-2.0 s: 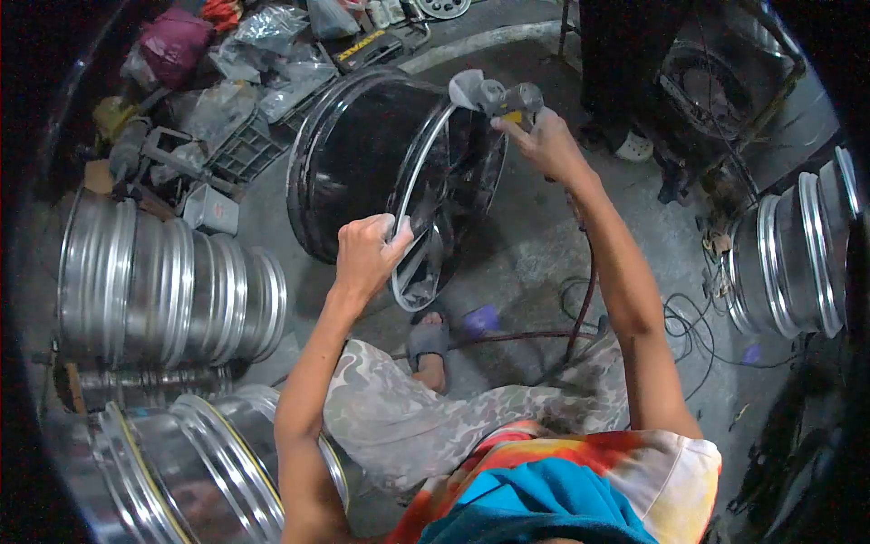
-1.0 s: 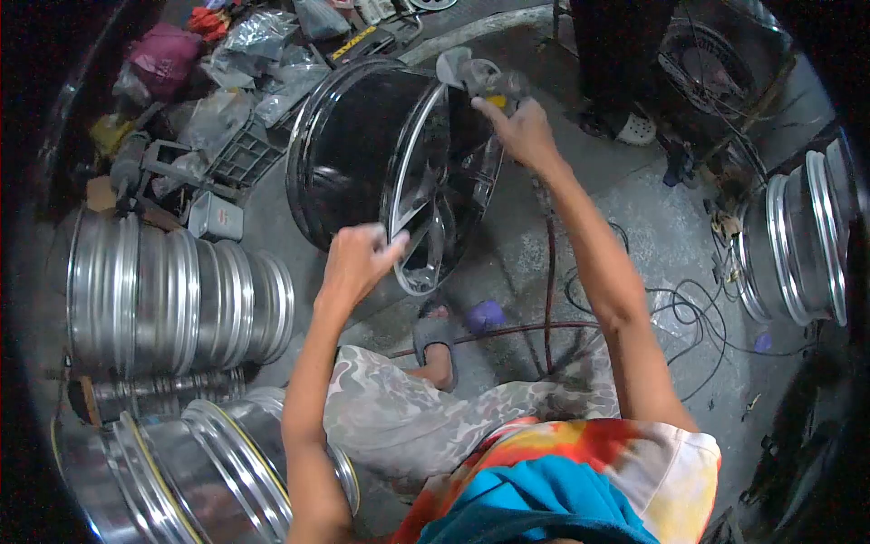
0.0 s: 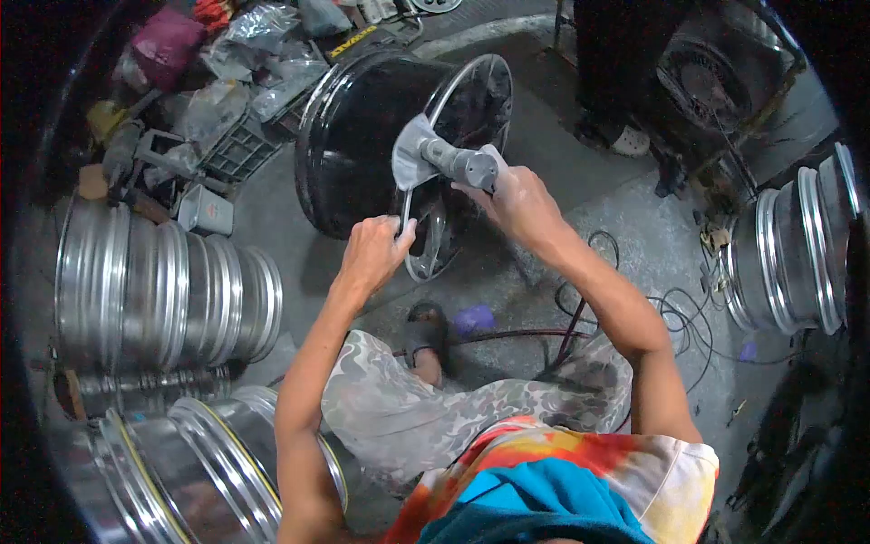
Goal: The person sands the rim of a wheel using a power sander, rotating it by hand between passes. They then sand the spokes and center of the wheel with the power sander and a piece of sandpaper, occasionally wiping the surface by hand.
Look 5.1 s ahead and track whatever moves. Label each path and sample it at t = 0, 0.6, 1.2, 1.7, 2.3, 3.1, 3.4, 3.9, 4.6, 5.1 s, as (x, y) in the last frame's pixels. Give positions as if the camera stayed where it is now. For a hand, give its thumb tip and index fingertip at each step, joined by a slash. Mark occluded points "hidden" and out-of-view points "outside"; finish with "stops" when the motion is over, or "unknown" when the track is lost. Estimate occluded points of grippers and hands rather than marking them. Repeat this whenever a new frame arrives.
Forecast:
black alloy wheel with silver rim: (404, 156) (406, 146) (405, 150) (406, 154) (400, 160) (398, 179) (401, 172) (405, 167) (404, 164) (411, 158)
gray pneumatic power sander: (449, 159) (452, 168) (468, 127) (472, 117) (499, 82) (477, 134) (487, 111) (481, 135) (518, 87) (485, 125)
left hand: (414, 219)/(393, 235) (418, 202)/(398, 218) (419, 206)/(396, 223) (415, 227)/(392, 243) (434, 280)/(422, 276) (411, 238)/(384, 253) (414, 230)/(390, 249) (417, 218)/(394, 235) (423, 207)/(400, 220) (425, 236)/(402, 254)
right hand: (463, 180)/(480, 152) (473, 193)/(483, 167) (472, 154)/(488, 126) (473, 145)/(487, 123) (493, 101)/(513, 102) (480, 159)/(495, 134) (490, 138)/(505, 116) (484, 160)/(497, 142) (503, 106)/(534, 121) (485, 151)/(497, 126)

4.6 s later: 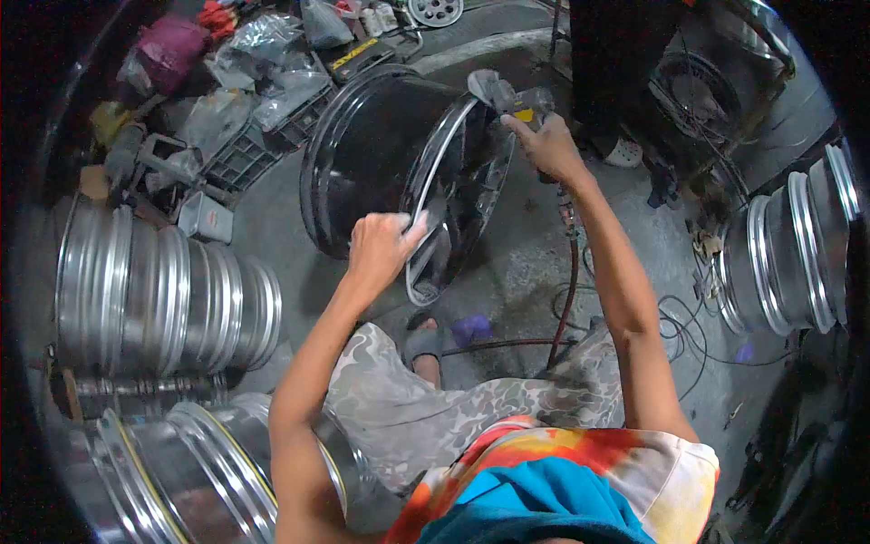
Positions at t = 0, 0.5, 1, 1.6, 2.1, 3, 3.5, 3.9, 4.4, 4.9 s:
black alloy wheel with silver rim: (406, 177) (413, 171) (422, 160) (423, 154) (441, 162) (383, 163) (351, 187) (388, 187) (398, 179) (410, 210)
gray pneumatic power sander: (515, 103) (485, 140) (483, 144) (503, 109) (506, 256) (573, 261) (556, 255) (553, 253) (581, 262) (569, 257)
left hand: (424, 217)/(403, 231) (426, 246)/(403, 263) (432, 240)/(411, 252) (436, 241)/(418, 244) (392, 137)/(392, 135) (298, 104)/(290, 106) (276, 132)/(264, 123) (406, 176)/(391, 176) (440, 226)/(422, 221) (439, 287)/(425, 275)
right hand: (501, 122)/(530, 136) (484, 165)/(495, 142) (486, 166)/(500, 142) (498, 131)/(511, 118) (509, 281)/(515, 255) (561, 270)/(566, 275) (548, 265)/(550, 277) (548, 262)/(550, 277) (570, 269)/(573, 282) (564, 266)/(564, 278)

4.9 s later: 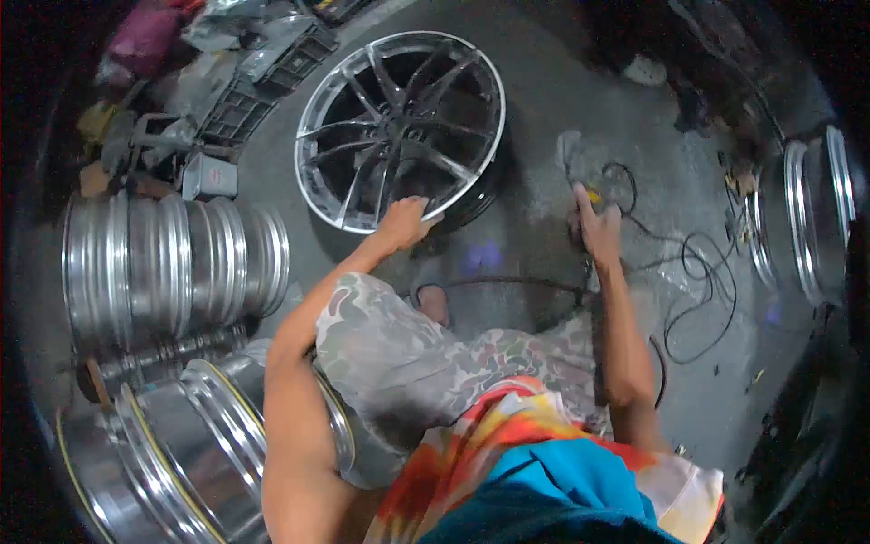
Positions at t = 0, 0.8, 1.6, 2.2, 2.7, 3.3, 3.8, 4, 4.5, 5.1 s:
gray pneumatic power sander: (583, 177) (501, 188) (406, 138) (516, 20) outside (314, 80) outside outside (316, 13) (224, 98)
left hand: (438, 213)/(422, 201) (441, 215)/(432, 215) (380, 165)/(371, 172) (382, 145)/(391, 172) (376, 152)/(379, 173) (381, 168)/(381, 183) (384, 177)/(374, 185) (382, 177)/(371, 184) (383, 182)/(376, 190) (390, 177)/(383, 177)
right hand: (577, 187)/(579, 201) (500, 204)/(514, 183) (404, 158)/(421, 145) (486, 72)/(518, 61) outside/(414, 17) (286, 83)/(303, 98) outside outside (288, 23)/(307, 15) (208, 120)/(215, 116)

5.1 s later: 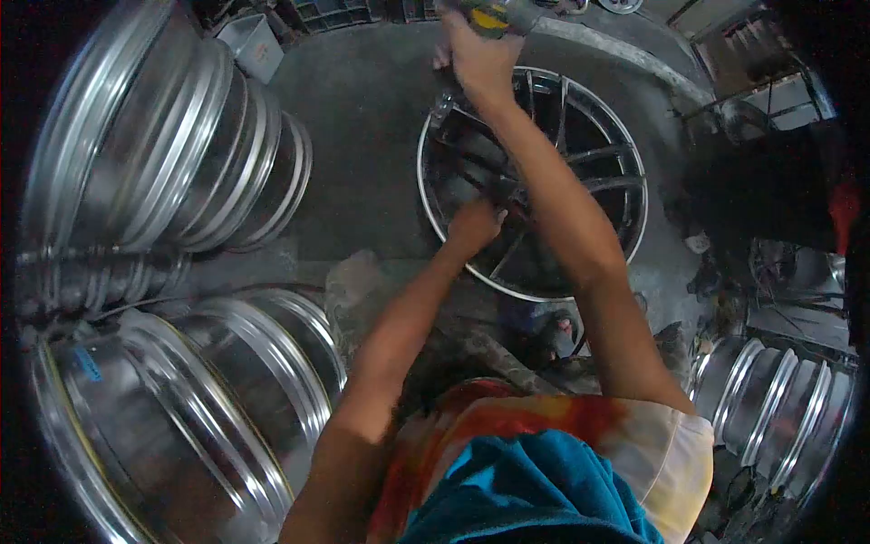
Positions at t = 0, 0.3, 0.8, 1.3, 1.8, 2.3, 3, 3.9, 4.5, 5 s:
gray pneumatic power sander: (492, 14) outside (646, 181) (696, 278) (718, 331) (735, 368) (732, 379) (719, 369) (713, 358) (712, 346)
left hand: (503, 212)/(488, 202) (506, 212)/(488, 202) (510, 211)/(492, 207) (516, 193)/(492, 219) (509, 190)/(487, 218) (521, 304)/(538, 267) (623, 239)/(636, 230) (627, 166)/(623, 144) (617, 249)/(638, 245) (571, 289)/(596, 288)
right hand: (444, 9)/(449, 14) (434, 9)/(450, 19) (629, 205)/(642, 185) (686, 297)/(696, 287) (705, 342)/(711, 340) (716, 371)/(720, 368) (715, 374)/(718, 372) (697, 369)/(702, 370) (694, 365)/(702, 364) (691, 357)/(698, 351)

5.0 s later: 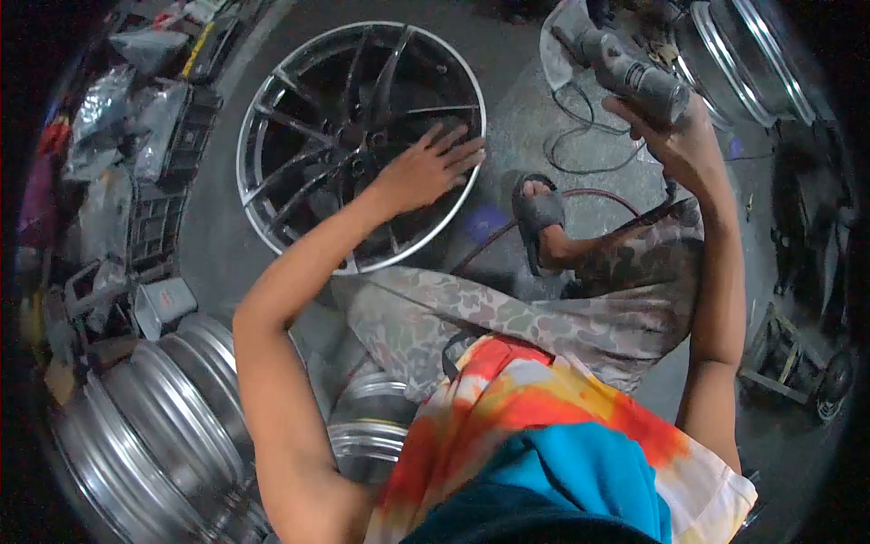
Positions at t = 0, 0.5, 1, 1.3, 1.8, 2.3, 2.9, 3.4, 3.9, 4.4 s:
gray pneumatic power sander: (620, 65) (576, 70) (551, 156) (495, 217) (527, 199) (494, 199) (496, 169) (494, 179) (489, 192) (493, 191)
left hand: (462, 177)/(480, 149) (442, 242)/(458, 210) (410, 148)/(405, 131) (393, 148)/(391, 139) (391, 146)/(389, 136) (389, 147)/(386, 135) (389, 144)/(392, 131) (387, 144)/(388, 131) stops
right hand: (611, 105)/(616, 88) (581, 101)/(585, 73) (561, 183)/(564, 160) (503, 239)/(526, 211) (518, 226)/(548, 198) (508, 224)/(523, 198) (517, 200)/(525, 163) (510, 214)/(516, 199) (510, 224)/(511, 195) (517, 202)/(515, 171)

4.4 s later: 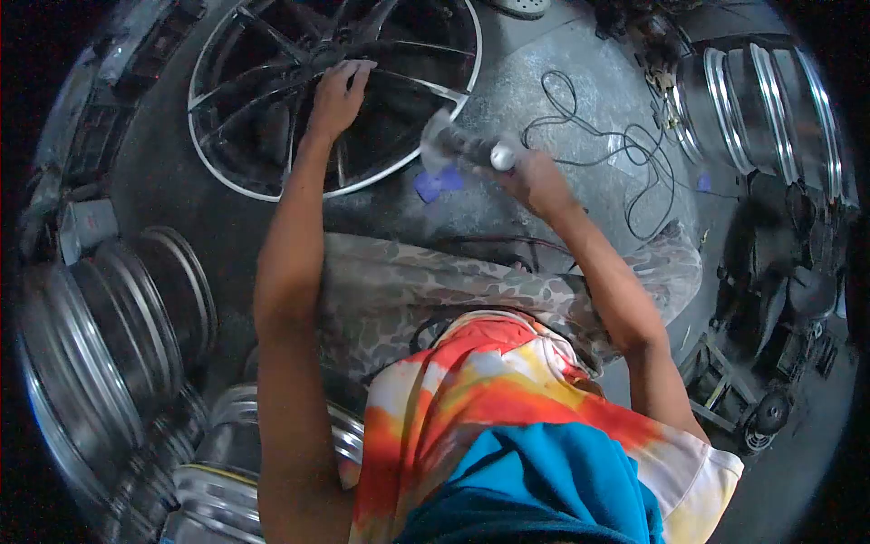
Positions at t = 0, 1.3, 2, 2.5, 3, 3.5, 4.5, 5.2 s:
black alloy wheel with silver rim: (333, 68) (343, 89) (340, 101) (341, 102) (342, 100) (344, 94) (349, 97) (348, 102)
gray pneumatic power sander: (470, 148) (480, 121) (464, 127) (438, 143) (418, 157) (408, 174) (397, 171) (391, 177)
left hand: (363, 66)/(370, 60) (357, 77)/(349, 61) (340, 84)/(346, 64) (339, 80)/(345, 64) (344, 77)/(351, 64) (353, 71)/(358, 60) (361, 75)/(363, 59) (357, 78)/(361, 62)
right hand: (493, 165)/(500, 133) (493, 138)/(501, 115) (490, 136)/(490, 107) (462, 154)/(469, 121) (436, 172)/(449, 141) (426, 196)/(444, 156) (415, 185)/(433, 146) (404, 198)/(420, 164)

